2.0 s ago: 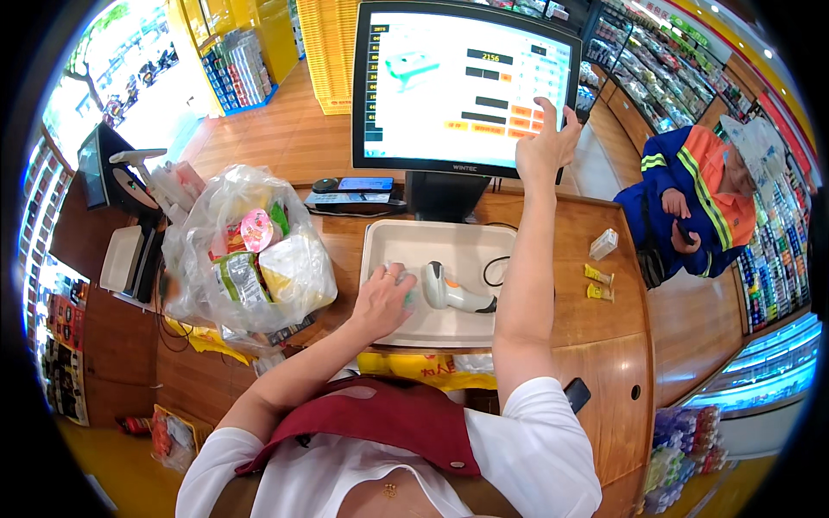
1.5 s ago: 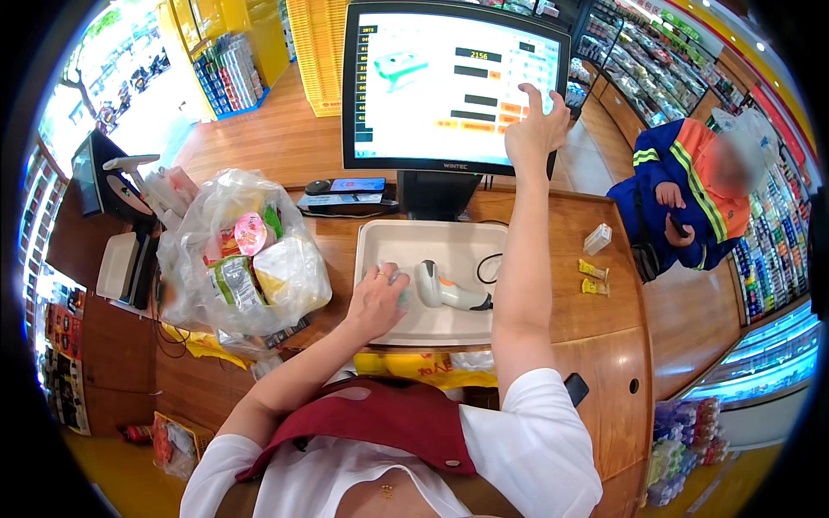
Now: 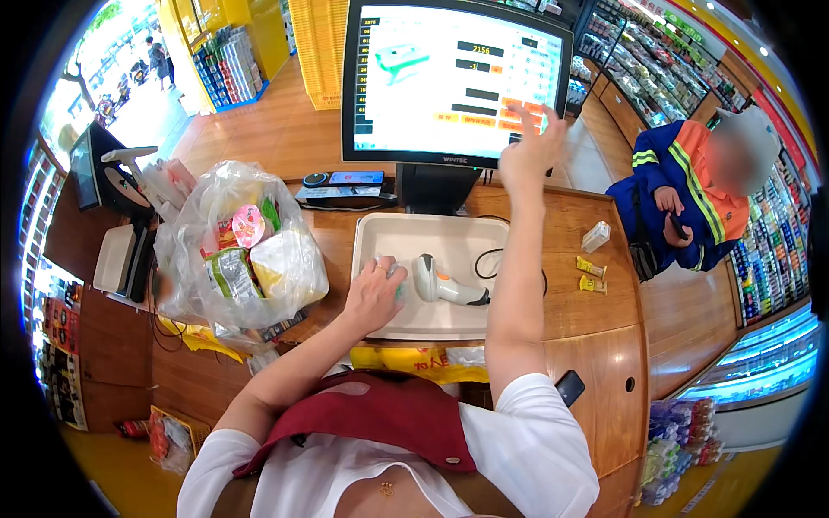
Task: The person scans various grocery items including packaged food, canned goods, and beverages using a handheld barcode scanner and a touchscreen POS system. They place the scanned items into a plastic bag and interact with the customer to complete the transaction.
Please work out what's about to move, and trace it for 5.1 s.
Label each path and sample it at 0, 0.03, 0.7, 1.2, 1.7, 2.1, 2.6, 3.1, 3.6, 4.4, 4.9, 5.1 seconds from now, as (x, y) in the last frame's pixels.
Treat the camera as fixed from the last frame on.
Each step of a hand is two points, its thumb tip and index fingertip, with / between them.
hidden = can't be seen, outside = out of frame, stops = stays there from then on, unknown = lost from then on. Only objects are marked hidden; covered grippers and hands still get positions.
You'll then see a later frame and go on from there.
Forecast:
large clear plastic bag of groceries: (242, 247) (242, 247) (242, 247) (246, 250) (251, 250) (260, 252) (256, 257) (272, 256) (232, 270) stops
small green item in clear plastic wrap: (396, 286) (396, 287) (403, 285) (383, 295) (271, 225) (310, 203) (299, 220) hidden hidden hidden hidden hidden
white plastic bag with red print: hidden hidden hidden hidden hidden hidden (255, 371) (255, 371) (255, 371) (273, 361) (272, 373) (246, 393)
left hand: (398, 298)/(402, 277) (398, 298)/(402, 277) (398, 306)/(409, 265) (208, 267)/(171, 258) (188, 281)/(187, 274) (162, 294)/(163, 282) (177, 300)/(187, 287) (197, 311)/(208, 295) (244, 391)/(248, 387) (276, 444)/(271, 445) (280, 441)/(276, 443) (251, 429)/(238, 429)
right hand: (517, 145)/(510, 111) (510, 149)/(500, 114) (477, 169)/(470, 131) (401, 293)/(373, 259) (277, 230)/(266, 196) (292, 198)/(286, 180) (297, 215)/(295, 199) (333, 214)/(331, 197) (218, 245)/(220, 224) (291, 391)/(289, 387) (267, 367)/(265, 367) (236, 377)/(234, 376)

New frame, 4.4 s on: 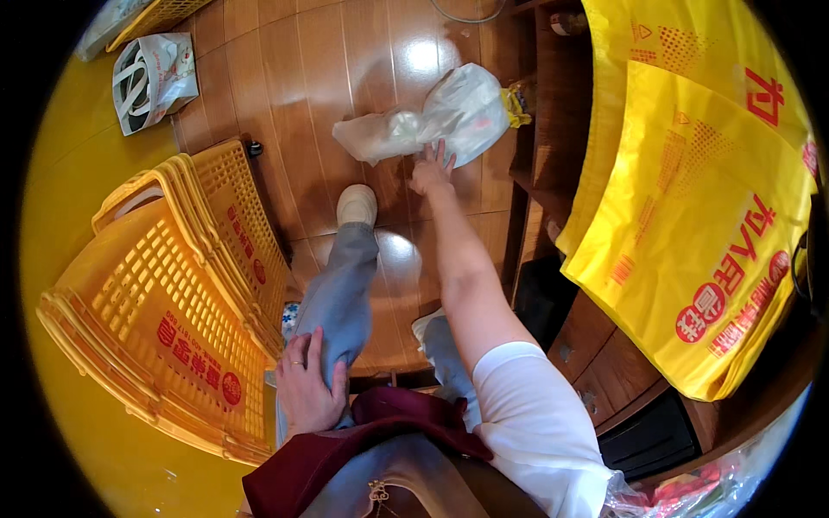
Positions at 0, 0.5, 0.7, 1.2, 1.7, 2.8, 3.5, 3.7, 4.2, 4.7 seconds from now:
white plastic bag with red print: (464, 114) (484, 215) (491, 357) outside (364, 450) hidden hidden hidden hidden hidden
black Monster can in a translucent plastic bag: (386, 133) (386, 133) (386, 133) (386, 133) (386, 133) (386, 133) (472, 310) hidden hidden hidden
left hand: (338, 364)/(316, 331) (349, 362)/(329, 335) (379, 409)/(341, 378) outside (307, 381)/(293, 357) (375, 273)/(373, 250) (468, 403)/(416, 315) unknown
right hand: (414, 177)/(417, 160) (513, 240)/(512, 231) (567, 411)/(570, 396) outside/(532, 498) (388, 487)/(385, 432) (465, 117)/(488, 81) (502, 383)/(528, 303) unknown

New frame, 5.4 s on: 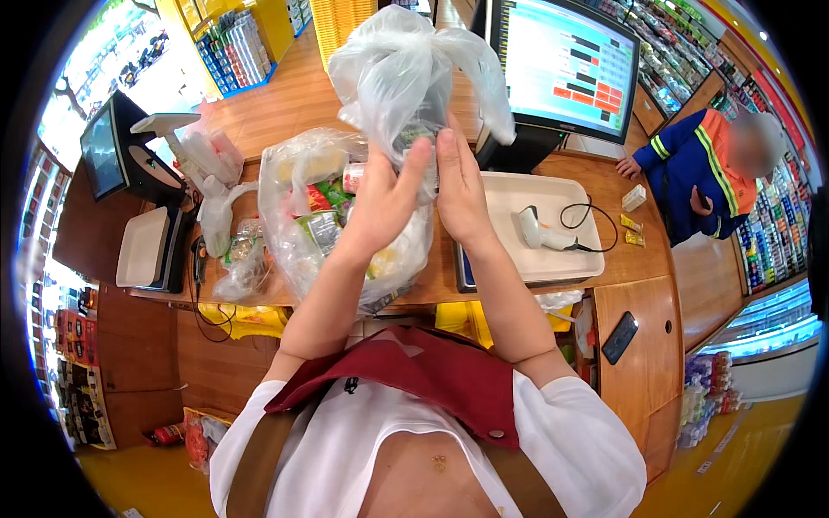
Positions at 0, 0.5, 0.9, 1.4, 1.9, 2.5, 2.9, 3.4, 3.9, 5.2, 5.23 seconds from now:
black Monster can in a translucent plastic bag: (408, 110) (522, 118) (529, 114) (494, 98) (508, 103) (539, 116) (560, 125) (571, 137) (542, 116) (449, 103) (450, 98)
left hand: (415, 137)/(413, 112) (521, 157)/(516, 127) (542, 155)/(541, 131) (501, 149)/(486, 121) (515, 139)/(516, 112) (520, 145)/(534, 127) (594, 188)/(536, 125) (600, 196)/(544, 127) (552, 159)/(545, 123) (460, 149)/(481, 130) (460, 147)/(480, 129)
right hand: (444, 133)/(437, 108) (578, 150)/(564, 160) (584, 145)/(572, 151) (559, 141)/(553, 151) (594, 149)/(593, 127) (573, 100)/(577, 78) (588, 102)/(589, 79) (604, 90)/(595, 74) (648, 123)/(640, 73) (551, 238)/(535, 205) (546, 242)/(534, 210)

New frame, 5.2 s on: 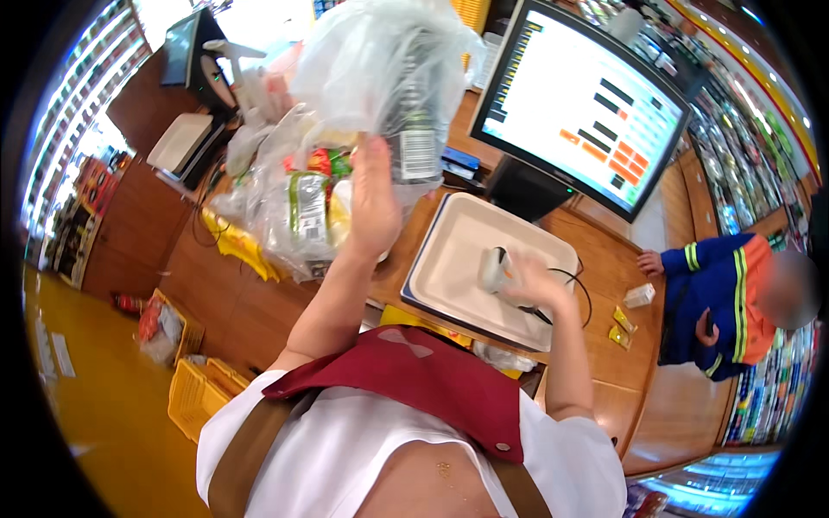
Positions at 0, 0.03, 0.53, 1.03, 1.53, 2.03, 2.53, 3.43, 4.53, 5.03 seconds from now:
white handheld barcode scanner: (496, 273) (499, 276) (546, 266) (548, 271) (553, 244) (535, 250) (517, 284) stops
black Monster can in a translucent plastic bag: (399, 101) (402, 96) (459, 127) (475, 143) (463, 140) (454, 139) (487, 229) (496, 264) (486, 250) (497, 249)
left hand: (369, 140)/(414, 133) (370, 138)/(414, 131) (431, 168)/(455, 153) (450, 182)/(469, 152) (434, 172)/(462, 160) (422, 173)/(447, 156) (485, 279)/(483, 238) (502, 259)/(508, 253) (449, 196)/(452, 183) (486, 266)/(508, 257)
right hand: (511, 289)/(512, 249) (506, 292)/(511, 255) (560, 297)/(566, 251) (575, 298)/(591, 271) (568, 282)/(590, 250) (545, 284)/(561, 249) (522, 301)/(535, 270) (528, 263)/(531, 252) (541, 262)/(546, 260) (507, 285)/(513, 278)

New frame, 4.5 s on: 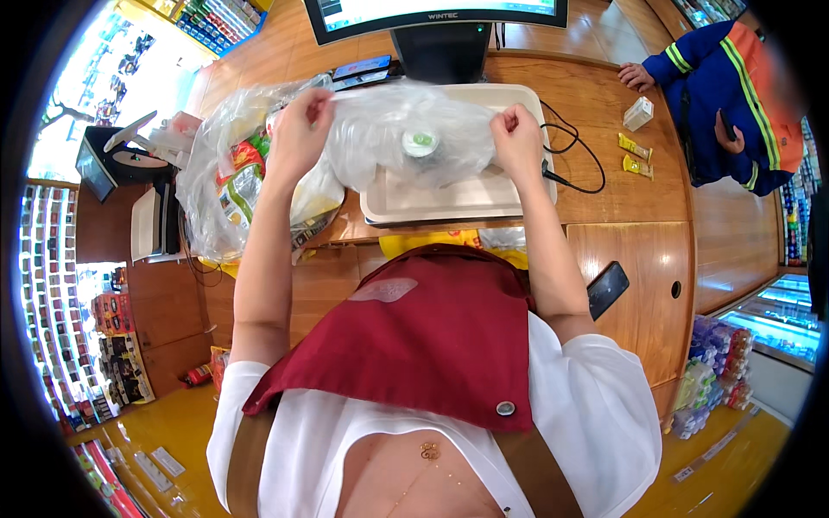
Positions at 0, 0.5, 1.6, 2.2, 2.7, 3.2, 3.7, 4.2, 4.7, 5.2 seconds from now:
white handheld barcode scanner: (492, 146) (492, 146) (492, 146) (492, 146) (515, 149) (576, 110) (483, 146) (468, 151) (471, 159) (471, 159)
black Monster can in a translucent plastic bag: (414, 137) (416, 131) (419, 158) (397, 148) (385, 155) (379, 138) (384, 134) (386, 155) (406, 172) (411, 170)
left hand: (337, 111)/(335, 97) (414, 154)/(430, 133) (433, 170)/(433, 114) (374, 125)/(354, 112) (363, 141)/(328, 127) (353, 132)/(328, 130) (359, 127)/(335, 128) (393, 152)/(363, 127) (411, 171)/(387, 144) (413, 171)/(388, 144)
right hand: (490, 119)/(497, 114) (451, 162)/(452, 152) (444, 186)/(445, 165) (439, 178)/(436, 163) (521, 141)/(526, 111) (565, 126)/(560, 121) (484, 150)/(473, 164) (491, 169)/(470, 140) outside outside

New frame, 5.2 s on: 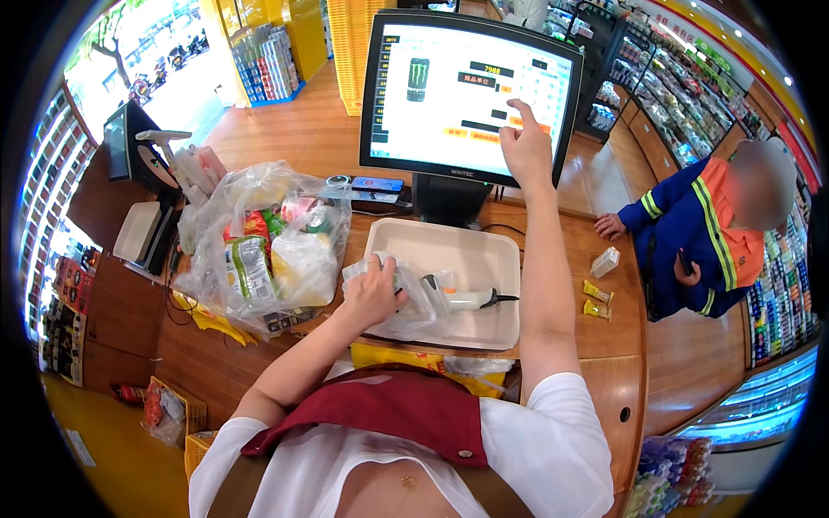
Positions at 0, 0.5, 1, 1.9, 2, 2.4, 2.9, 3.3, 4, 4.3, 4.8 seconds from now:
left hand: (402, 294)/(387, 266) (404, 293)/(388, 266) (402, 293)/(387, 264) (400, 293)/(388, 264) (401, 293)/(388, 264) (402, 294)/(388, 265) (407, 290)/(402, 261) (398, 243)/(415, 215) (399, 245)/(405, 243) (409, 260)/(409, 247) (406, 256)/(413, 239)
right hand: (508, 130)/(510, 104) (490, 123)/(491, 99) (517, 124)/(522, 103) (546, 142)/(551, 123) (547, 145)/(554, 124) (464, 170)/(465, 143) (477, 183)/(479, 156) (422, 325)/(425, 277) (542, 130)/(543, 89) (534, 106)/(531, 70) (554, 210)/(564, 176)

